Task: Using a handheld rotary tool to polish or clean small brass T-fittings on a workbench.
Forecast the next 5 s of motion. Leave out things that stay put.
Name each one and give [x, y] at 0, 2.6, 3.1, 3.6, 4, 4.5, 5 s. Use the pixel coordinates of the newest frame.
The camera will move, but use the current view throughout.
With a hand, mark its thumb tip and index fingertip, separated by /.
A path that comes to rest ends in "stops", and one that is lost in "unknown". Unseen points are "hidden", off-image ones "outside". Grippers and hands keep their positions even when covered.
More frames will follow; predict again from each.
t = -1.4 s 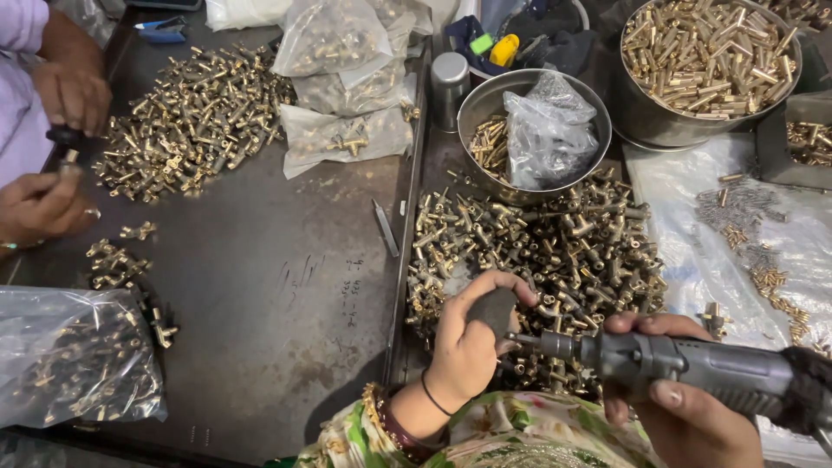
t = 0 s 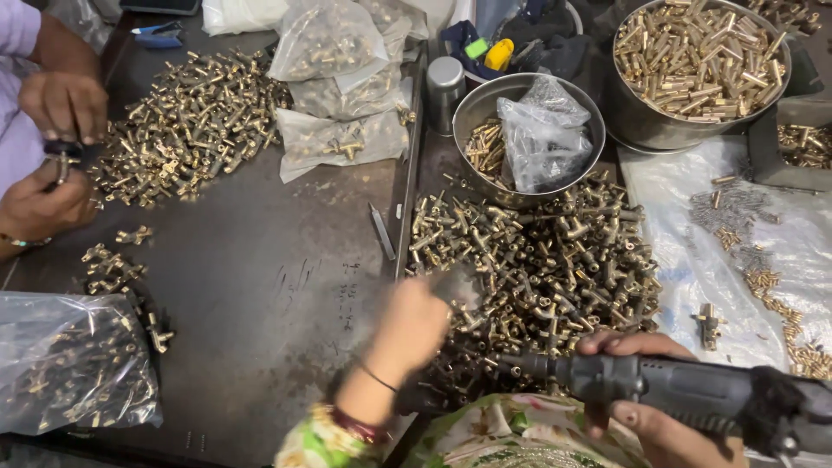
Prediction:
grey handheld rotary tool: [682, 394] [654, 397] [669, 412] [666, 411] [678, 421] [692, 408] [699, 403]
brass T-fitting: [449, 312] [191, 252] stops
brass T-fitting: hidden hidden [473, 324] [490, 343] [504, 341] stops
left hand: [440, 290]/[449, 285] [447, 316]/[442, 287] [467, 293]/[488, 292] [490, 308]/[500, 311] [509, 298]/[519, 333] [488, 282]/[527, 316] [494, 292]/[528, 303]
right hand: [622, 416]/[614, 354] outside/[580, 439] [594, 417]/[601, 364] [595, 417]/[606, 364] [607, 425]/[619, 371] [623, 422]/[635, 363] [647, 420]/[647, 352]

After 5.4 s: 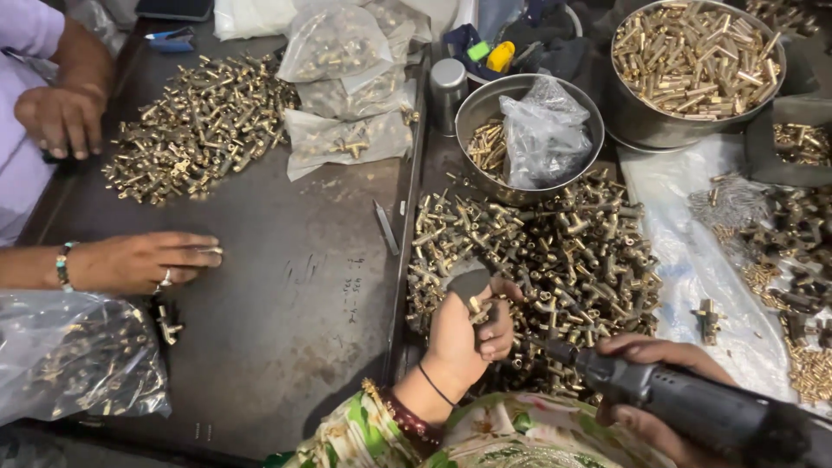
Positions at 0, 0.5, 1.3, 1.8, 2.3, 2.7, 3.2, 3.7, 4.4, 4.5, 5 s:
grey handheld rotary tool: [689, 403] [709, 429] [698, 453] [697, 431] [727, 414] [738, 432] outside outside [716, 444] [731, 440] [792, 419]
brass T-fitting: [480, 309] [490, 310] [566, 250] hidden hidden hidden hidden hidden hidden hidden hidden
brass T-fitting: hidden hidden hidden hidden [531, 333] [517, 336] [532, 323] [493, 311] [345, 242] [353, 222] [353, 222]
left hand: [482, 275]/[515, 301] [490, 271]/[527, 293] [545, 262]/[570, 234] [468, 293]/[476, 281] [532, 291]/[548, 319] [529, 279]/[555, 323] [565, 306]/[579, 339] [549, 307]/[564, 342] [471, 267]/[467, 240] [514, 270]/[513, 232] [521, 251]/[534, 245]
right hand: [622, 410]/[633, 358] [649, 418]/[669, 378] [654, 438]/[659, 402] [656, 422]/[658, 384] [649, 419]/[672, 363] [662, 440]/[687, 379] outside outside/[660, 457] [690, 445]/[682, 399] [687, 445]/[682, 396] [712, 417]/[725, 367]

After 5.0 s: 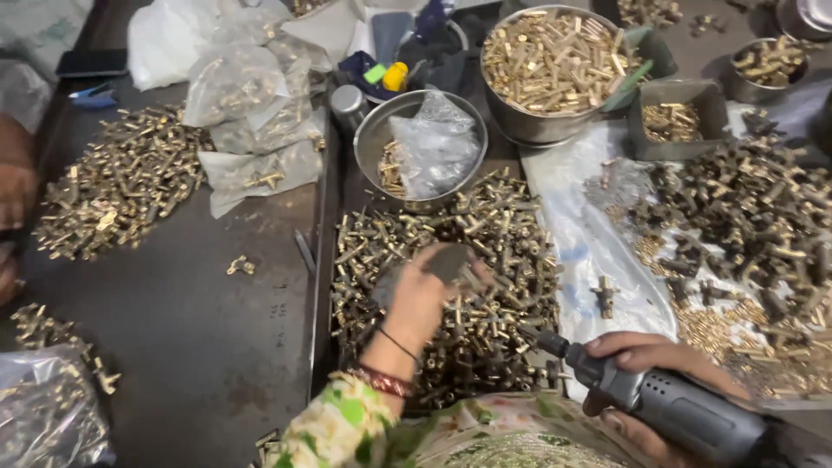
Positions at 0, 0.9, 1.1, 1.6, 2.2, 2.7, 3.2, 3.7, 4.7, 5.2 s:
grey handheld rotary tool: [676, 406] [661, 391] [665, 393] [653, 410] [661, 364] [670, 370] [705, 376] [695, 364] [693, 425] [694, 438]
brass T-fitting: [465, 277] [492, 326] [494, 332] [256, 259] stops
brass T-fitting: hidden hidden hidden hidden [474, 297] [484, 304] [501, 327] [504, 328] [506, 331] [503, 336]
left hand: [459, 260]/[472, 254] [489, 302]/[511, 308] [494, 308]/[515, 313] [502, 247]/[515, 214] [486, 270]/[493, 268] [490, 273]/[517, 302] [497, 280]/[526, 304] [492, 294]/[517, 302] [500, 298]/[529, 312] [499, 301]/[527, 309]
right hand: [612, 408]/[619, 360] [600, 403]/[605, 353] [600, 407]/[602, 358] [594, 411]/[604, 370] [601, 376]/[612, 324] [605, 388]/[616, 332] [652, 402]/[647, 333] [658, 385]/[644, 322] [623, 427]/[634, 374] [622, 449]/[642, 393]

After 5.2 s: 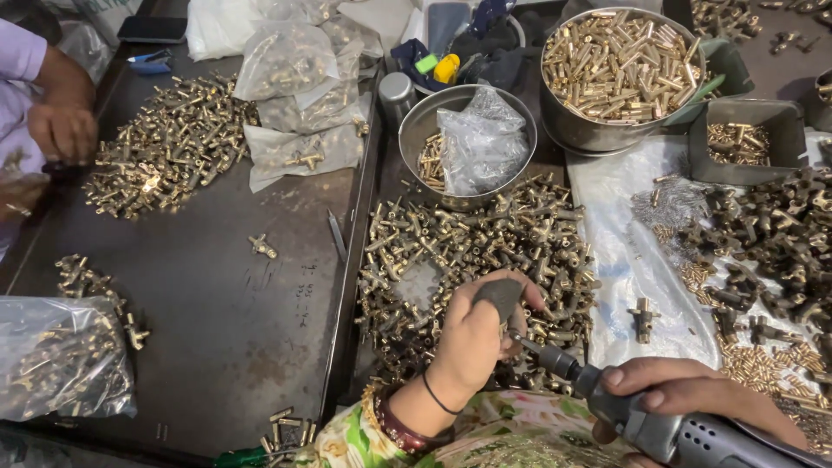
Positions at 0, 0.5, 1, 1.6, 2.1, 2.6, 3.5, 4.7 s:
grey handheld rotary tool: [702, 439] [700, 432] [701, 428] [701, 420] [709, 413] [717, 396] [701, 393] [685, 397]
brass T-fitting: [508, 331] [510, 328] [506, 330] [501, 332] [502, 336] [512, 336] [514, 314] hidden
left hand: [505, 295]/[534, 305] [506, 297]/[536, 305] [507, 302]/[535, 308] [505, 299]/[527, 314] [508, 296]/[536, 315] [497, 312]/[526, 305] [502, 296]/[520, 289] [475, 224]/[482, 207]
right hand: [626, 448]/[650, 393] [631, 437]/[644, 384] [627, 430]/[643, 379] [627, 429]/[644, 374] [641, 430]/[657, 371] [657, 418]/[660, 351] [634, 407]/[648, 348] [621, 397]/[634, 354]

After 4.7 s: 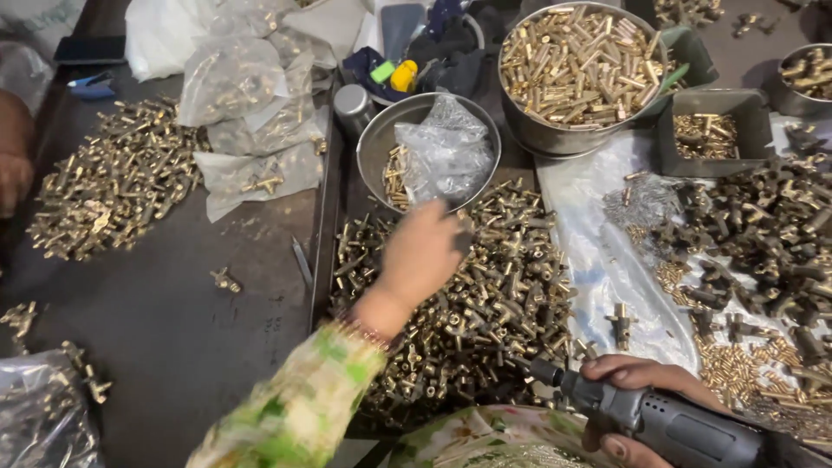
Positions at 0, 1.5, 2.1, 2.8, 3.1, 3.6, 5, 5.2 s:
grey handheld rotary tool: [670, 421] outside outside outside outside [678, 455] outside outside
brass T-fitting: hidden [496, 391] [498, 404] [475, 405] [468, 407] [462, 369] [532, 369] [534, 372]
left hand: [450, 245]/[456, 226] [488, 342]/[521, 388] [496, 369]/[516, 396] [477, 371]/[502, 403] [472, 368]/[498, 395] [460, 339]/[490, 361] [524, 324]/[558, 322] [526, 326]/[560, 319]
right hand: [607, 423]/[616, 378] outside/[632, 425] outside outside/[619, 461] outside/[612, 446] [605, 452]/[601, 400] [562, 395]/[562, 378] [556, 404]/[558, 386]

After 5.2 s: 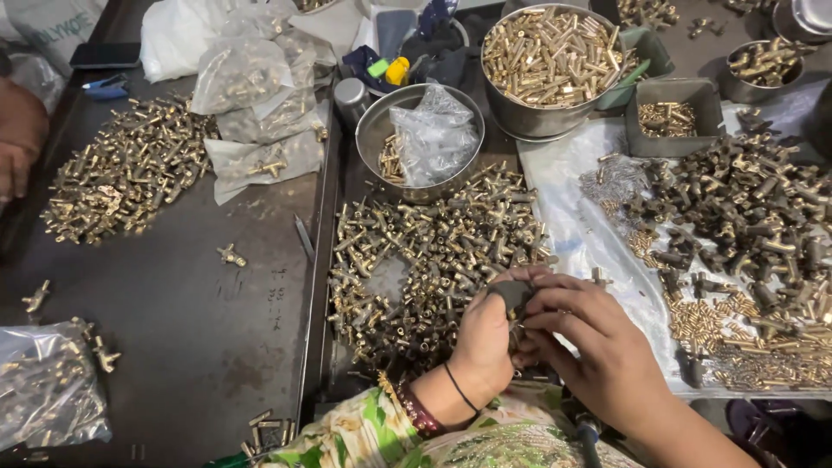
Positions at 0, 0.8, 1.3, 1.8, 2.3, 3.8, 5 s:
grey handheld rotary tool: [581, 409] [589, 392] [711, 399] [714, 416] [722, 388] [722, 415] [700, 426]
brass T-fitting: [516, 320] [523, 320] [520, 329] [525, 337] [525, 341] [528, 350] [508, 352]
left hand: [509, 283]/[539, 274] [524, 284]/[555, 314] [527, 300]/[542, 325] [519, 292]/[551, 325] [519, 300]/[549, 311] [521, 312]/[552, 319] [499, 311]/[526, 324]
right hand: [535, 344]/[537, 323] [620, 392]/[588, 336] [608, 382]/[620, 339] [639, 423]/[664, 365] [669, 393]/[667, 338] [666, 427]/[666, 359] [624, 443]/[629, 386]

